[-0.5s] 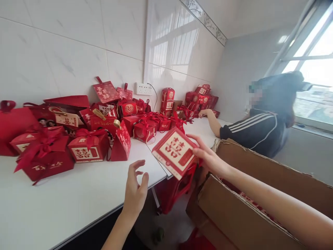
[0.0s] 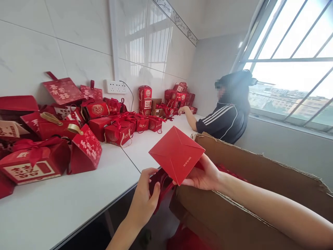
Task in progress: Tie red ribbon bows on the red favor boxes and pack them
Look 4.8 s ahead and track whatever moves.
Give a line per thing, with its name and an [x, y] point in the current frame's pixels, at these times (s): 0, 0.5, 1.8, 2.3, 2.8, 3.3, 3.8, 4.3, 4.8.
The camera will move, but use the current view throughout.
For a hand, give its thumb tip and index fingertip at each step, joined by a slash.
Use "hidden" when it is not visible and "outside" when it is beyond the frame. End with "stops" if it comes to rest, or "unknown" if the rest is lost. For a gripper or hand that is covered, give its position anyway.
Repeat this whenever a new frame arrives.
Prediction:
red favor box with double-happiness label: [176, 154] [211, 146] hidden [196, 157] stops
red favor box with bow and gold medallion: [155, 124] [155, 124] [156, 126] [133, 175] [99, 190] [102, 188] [100, 190] [119, 166] [194, 156]
left hand: [157, 181]/[158, 171] [200, 192]/[205, 175] [150, 193]/[151, 176] [122, 180]/[116, 164] [89, 193]/[72, 181] [76, 167]/[91, 169] [79, 177]/[78, 168] [70, 198]/[61, 187] [223, 215]/[228, 196]
right hand: [190, 147]/[174, 161] [216, 148]/[219, 136] [155, 127]/[161, 117] [147, 181]/[139, 151] [120, 175]/[120, 165] [119, 167]/[114, 164] [118, 183]/[124, 173] [130, 161]/[124, 151] [206, 147]/[194, 159]

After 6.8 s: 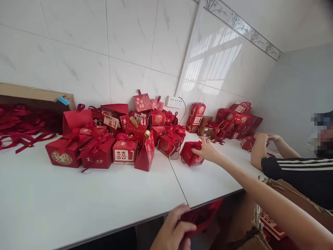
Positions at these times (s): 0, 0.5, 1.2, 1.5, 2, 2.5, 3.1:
red favor box with bow and red cord: [191, 153] [162, 195] [160, 197] [159, 196] [159, 198] [158, 197] [297, 225]
right hand: [191, 149]/[197, 138] [177, 167]/[181, 175] [170, 182]/[177, 192] [170, 182]/[177, 191] [169, 185]/[175, 194] [171, 217]/[162, 173] [331, 221]/[270, 213]

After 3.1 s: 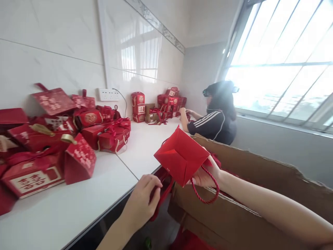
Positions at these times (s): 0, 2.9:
red favor box with bow and red cord: [182, 156] [226, 174]
red plastic stool: [162, 189] [165, 182]
left hand: [156, 188]/[161, 188] [159, 178]/[158, 177]

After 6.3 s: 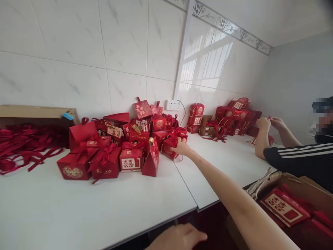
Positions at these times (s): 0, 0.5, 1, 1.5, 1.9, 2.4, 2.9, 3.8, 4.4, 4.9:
red favor box with bow and gold cord: [171, 147] [173, 196] [170, 200] [169, 201] [168, 199] [167, 199] [170, 199] [171, 202] [175, 194] [175, 194]
left hand: outside/[208, 240] [156, 186]/[156, 178] [160, 192]/[155, 186] [163, 193]/[156, 207] [168, 208]/[163, 221] [159, 187]/[156, 185] [161, 183]/[155, 193] [165, 187]/[157, 191] [175, 187]/[175, 188] [175, 185]/[174, 188]
right hand: [170, 149]/[177, 139] [183, 213]/[176, 171] [178, 194]/[180, 192] [181, 183]/[184, 194] [185, 182]/[184, 189] [166, 231]/[164, 226] [183, 186]/[188, 195] [167, 227]/[172, 213] [171, 209]/[164, 213] [165, 219]/[160, 225]

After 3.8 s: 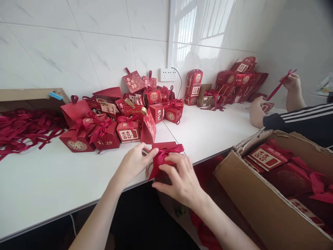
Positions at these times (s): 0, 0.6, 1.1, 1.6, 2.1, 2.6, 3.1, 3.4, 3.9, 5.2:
red favor box with bow and gold cord: [164, 160] [169, 155] [169, 154] [169, 158] [170, 158] [166, 159] [167, 159] [168, 159] [169, 158] outside
left hand: [157, 148]/[152, 152] [167, 148]/[168, 149] [168, 147]/[168, 150] [169, 146]/[167, 150] [169, 145]/[166, 150] [159, 140]/[155, 148] [156, 144]/[149, 155] [157, 145]/[150, 156] [163, 154]/[156, 159] [318, 227]/outside
right hand: [159, 174]/[162, 164] [163, 163]/[157, 166] [157, 170]/[153, 174] [184, 150]/[189, 162] [188, 149]/[193, 160] [174, 144]/[180, 152] [178, 146]/[183, 155] [179, 145]/[183, 155] [171, 167]/[175, 139] unknown

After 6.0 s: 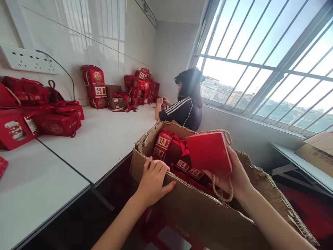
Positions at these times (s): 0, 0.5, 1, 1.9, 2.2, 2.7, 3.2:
red favor box with bow and gold cord: [209, 153] [214, 159] hidden hidden hidden hidden hidden
triangular red floral box with gold handle: [2, 167] [2, 167] [2, 167] outside [13, 166] [60, 203] [74, 189]
left hand: [171, 179]/[169, 172] [172, 181]/[168, 174] [175, 186]/[169, 176] outside unknown
right hand: [221, 146]/[210, 148] [213, 160]/[218, 149] unknown

